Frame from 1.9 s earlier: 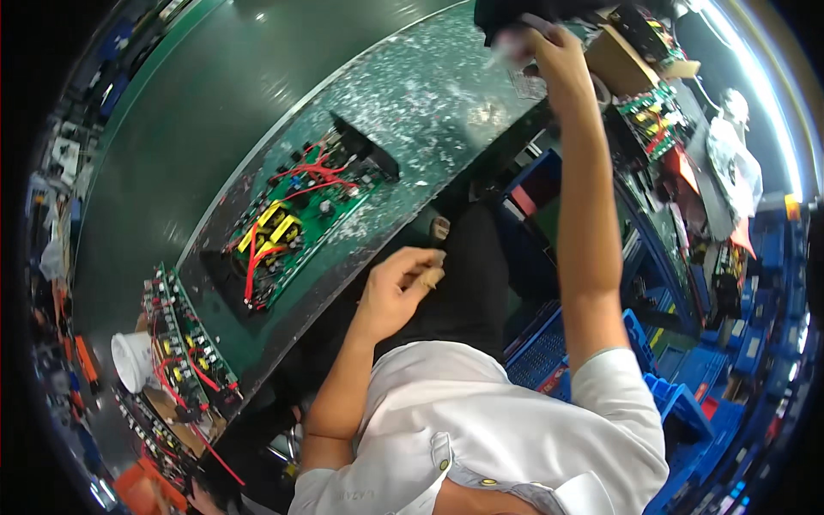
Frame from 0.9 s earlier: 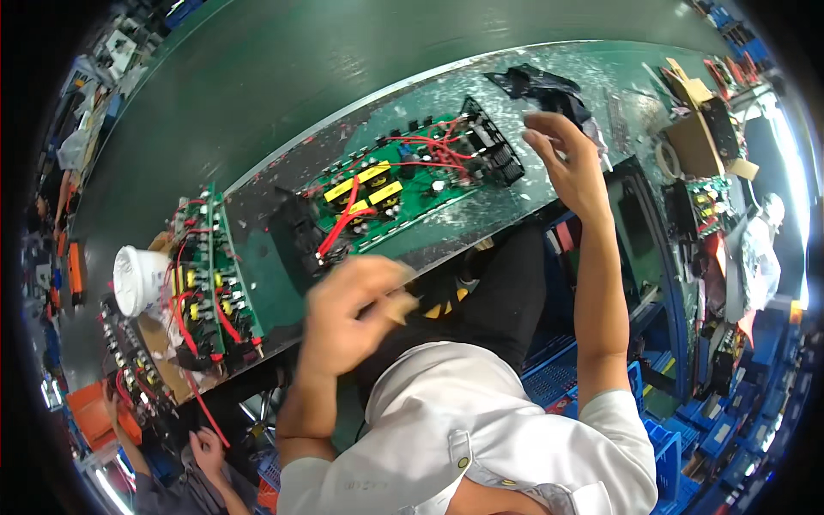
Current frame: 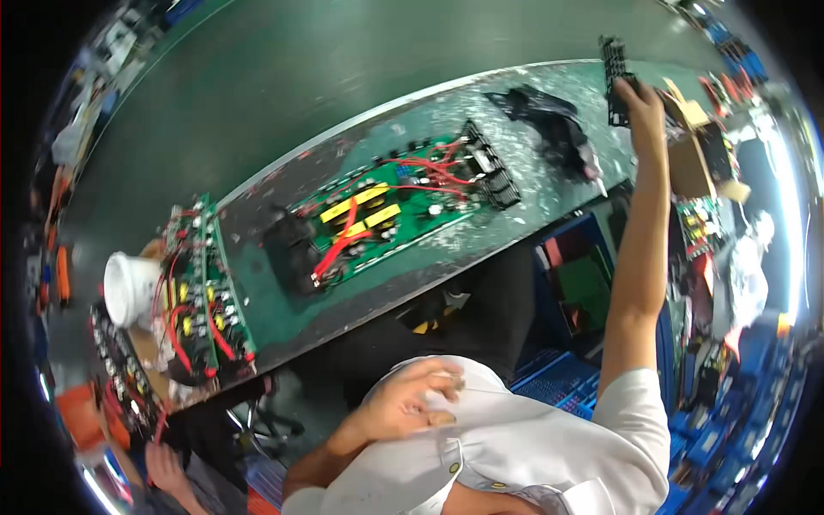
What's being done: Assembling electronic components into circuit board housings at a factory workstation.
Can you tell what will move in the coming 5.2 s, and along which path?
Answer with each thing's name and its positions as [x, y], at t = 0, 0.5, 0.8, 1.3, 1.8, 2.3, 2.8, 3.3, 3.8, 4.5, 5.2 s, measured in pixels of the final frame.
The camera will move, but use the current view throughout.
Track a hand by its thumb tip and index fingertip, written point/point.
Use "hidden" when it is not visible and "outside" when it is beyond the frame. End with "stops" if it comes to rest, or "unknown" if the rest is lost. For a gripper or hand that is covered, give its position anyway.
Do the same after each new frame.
perforated metal strip: [615, 80] [370, 139] [368, 164] [365, 165] [355, 179] [336, 190] [339, 194] [403, 238] [392, 244] stops
left hand: [445, 423]/[457, 392] [382, 243]/[366, 203] [387, 233]/[376, 198] [392, 230]/[379, 197] [393, 229]/[379, 196] [393, 230]/[380, 199] [390, 228]/[378, 201] [384, 252]/[377, 225] [364, 257]/[350, 246] [371, 252]/[354, 242] [368, 255]/[347, 249]
right hand: [615, 82]/[613, 82] [398, 129]/[379, 126] [395, 152]/[378, 148] [393, 152]/[376, 151] [402, 161]/[382, 161] [379, 177]/[356, 174] [382, 181]/[355, 172] [423, 234]/[404, 211] [420, 229]/[415, 213] [420, 224]/[430, 207] [424, 227]/[414, 210]

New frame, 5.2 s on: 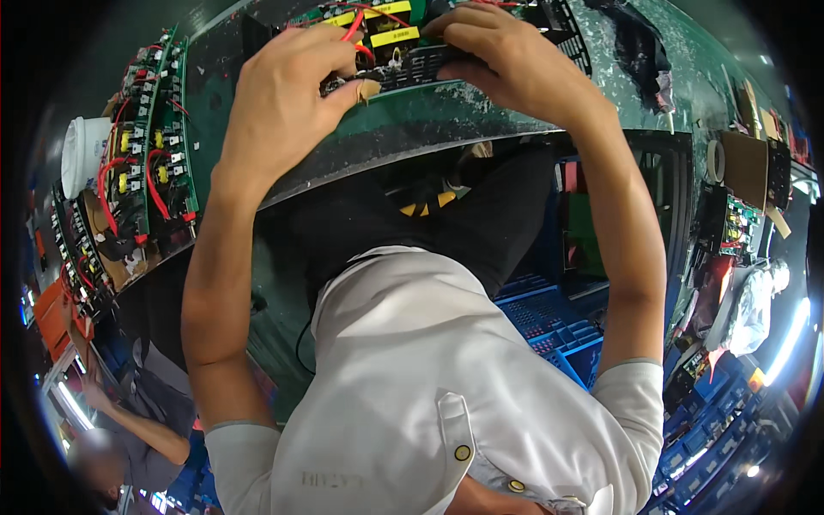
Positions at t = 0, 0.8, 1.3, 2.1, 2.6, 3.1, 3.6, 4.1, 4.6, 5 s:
green circuit board with two black end panels: [402, 28] [400, 29] [401, 32] [424, 39] [409, 37] [408, 38] [412, 39] [409, 40] stops
perforated metal strip: [403, 68] [401, 70] [399, 71] outside [604, 60] [594, 58] [594, 62] [589, 60] [585, 40] [585, 34]
left hand: [365, 86]/[338, 71] [370, 87]/[339, 70] [361, 88]/[342, 69] [251, 48]/outside [280, 78]/[241, 46] [300, 65]/[269, 50] [287, 72]/[249, 54] [423, 223]/[428, 198] [366, 116]/[331, 57] [308, 67]/[251, 10]
right hand: [454, 70]/[447, 45] [453, 73]/[465, 49] [449, 69]/[463, 47] [608, 24]/outside [620, 91]/[634, 71] [610, 78]/[620, 62] [610, 79]/[622, 65] [609, 76]/[622, 65] [613, 74]/[632, 57] [595, 62]/[600, 48]

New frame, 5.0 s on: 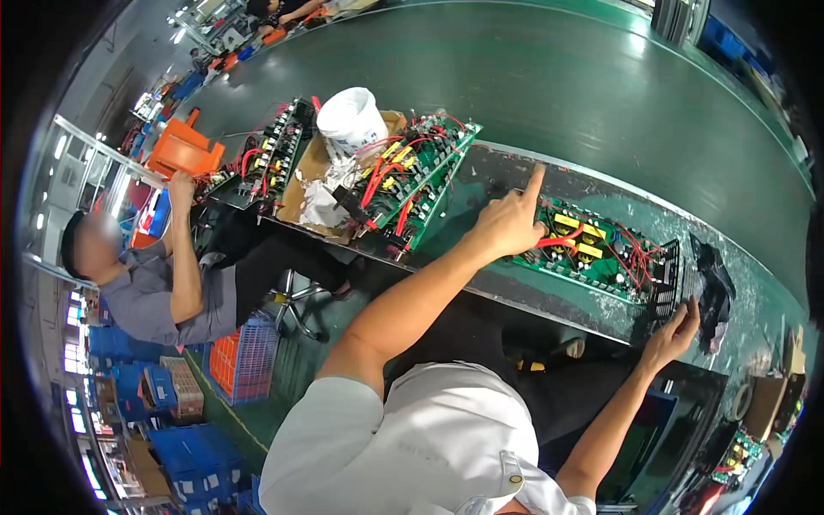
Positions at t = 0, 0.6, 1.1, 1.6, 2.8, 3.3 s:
green circuit board with two black end panels: [595, 248] [641, 145] [617, 124] stops
green circuit board with loose red wires: [431, 187] [431, 187] [431, 187] [431, 187] [449, 146] [554, 245]
left hand: [538, 229]/[530, 165] [582, 100]/[563, 61] [541, 56]/[526, 27] [343, 179]/[324, 150] [363, 154]/[359, 107] [503, 217]/[513, 176]
right hand: [683, 309]/[691, 299] [675, 309]/[683, 299] [670, 307]/[675, 299] [652, 313]/[659, 304] [666, 305]/[669, 296] [689, 416]/[700, 393]

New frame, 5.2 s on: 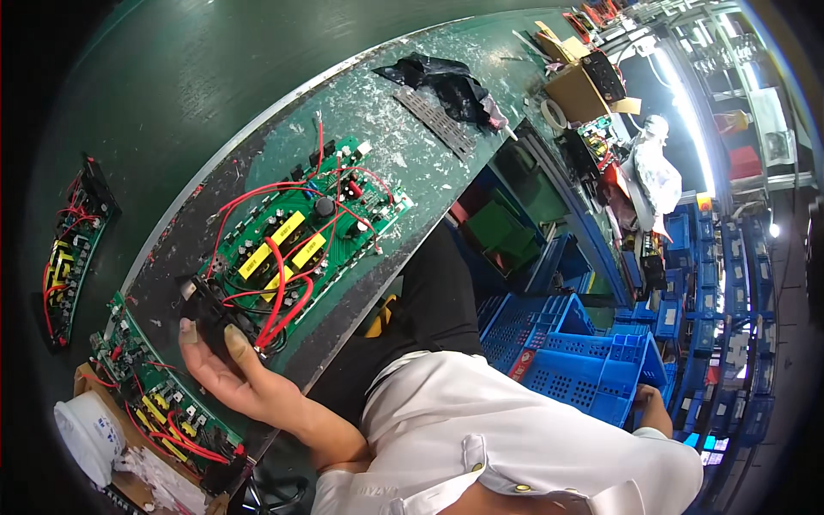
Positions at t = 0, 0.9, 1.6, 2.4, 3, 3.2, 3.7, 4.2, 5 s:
green circuit board with loose red wires: [299, 247] [296, 249] [300, 247] [319, 243] [313, 234] [305, 236] [303, 235] [313, 247] [335, 234]
black vented end panel: hidden hidden hidden hidden [659, 388] [670, 391] [618, 379] [642, 380] [499, 73]
left hand: [222, 335]/[186, 321] [224, 335]/[190, 319] [224, 332]/[193, 315] [227, 320]/[194, 303] [213, 312]/[176, 297] [209, 313]/[171, 298] [207, 308]/[173, 288] [215, 329]/[182, 313] [397, 383]/[391, 365]
right hand: [633, 386]/[631, 386] [654, 377]/[653, 373] [634, 355]/[634, 347] [607, 372]/[610, 361] [666, 383]/[666, 376] [669, 389]/[669, 383] [620, 396]/[625, 383] [652, 394]/[655, 384] [489, 67]/[492, 71]

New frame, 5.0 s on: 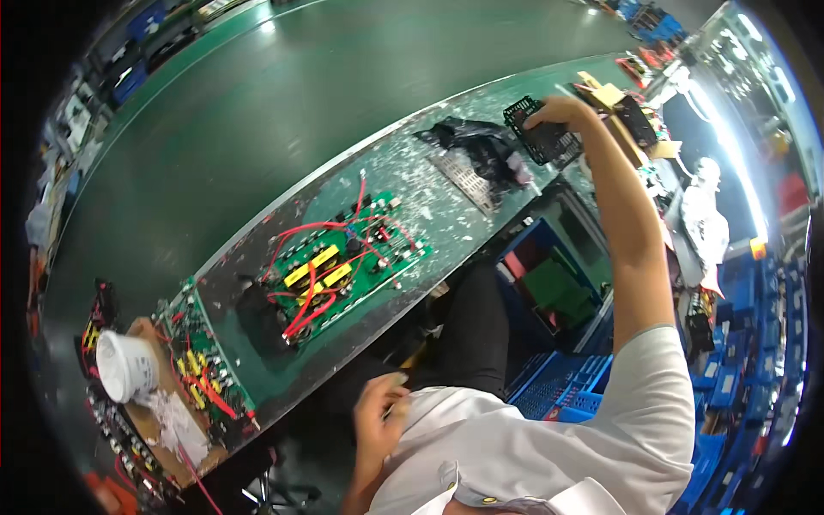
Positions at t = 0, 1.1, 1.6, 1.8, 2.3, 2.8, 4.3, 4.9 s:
black vented end panel: [536, 129] [238, 68] [242, 78] [303, 98] [452, 165] [440, 182] [396, 173] [403, 167]
black vented end panel: [554, 142] [524, 134] stops
left hand: [403, 399]/[401, 382] [202, 94]/[213, 87] [208, 93]/[204, 80] [283, 110]/[269, 85] [406, 197]/[404, 162] [373, 185]/[368, 167] [378, 180]/[380, 171] [277, 238]/[278, 224]
right hand: [523, 124]/[531, 127] [304, 321]/[280, 291] [327, 431]/[322, 474] [386, 331]/[361, 331] [462, 165]/[440, 152] [447, 177]/[431, 166] [387, 182]/[396, 158] [395, 178]/[396, 159]

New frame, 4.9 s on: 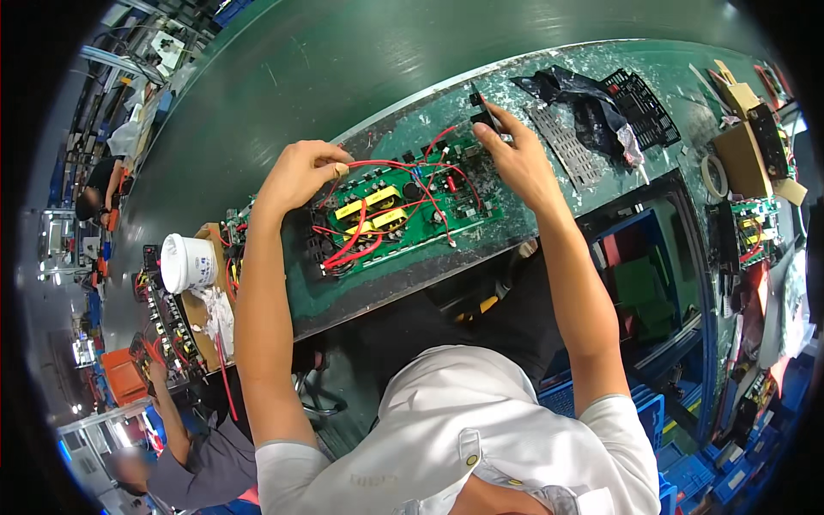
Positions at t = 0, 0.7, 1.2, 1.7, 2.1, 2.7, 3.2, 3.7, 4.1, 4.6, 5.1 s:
black vented end panel: [489, 116] [480, 122] [474, 125] [483, 118] [492, 132] stops
thin red wire with white connectors: [435, 206] [435, 206] [435, 206] [435, 206] [435, 206] [435, 206] [435, 206] [423, 202] [417, 174] [422, 185] [331, 171]
left hand: [341, 172]/[346, 157] [460, 154]/[461, 144] [455, 154]/[459, 148] [427, 135]/[429, 120] [414, 164]/[415, 148] [142, 39]/[151, 14] [217, 29]/[228, 16] [413, 185]/[427, 169] [402, 180]/[411, 166] [411, 186]/[429, 146] [390, 161]/[405, 140]
right hand: [475, 127]/[485, 105] [471, 125]/[467, 119] [468, 135]/[480, 113] [471, 125]/[482, 106] [516, 143]/[533, 116] [341, 304]/[318, 290] [331, 379]/[322, 380] [437, 213]/[447, 204] [447, 191]/[436, 178] [439, 180]/[427, 162] [442, 195]/[444, 189]

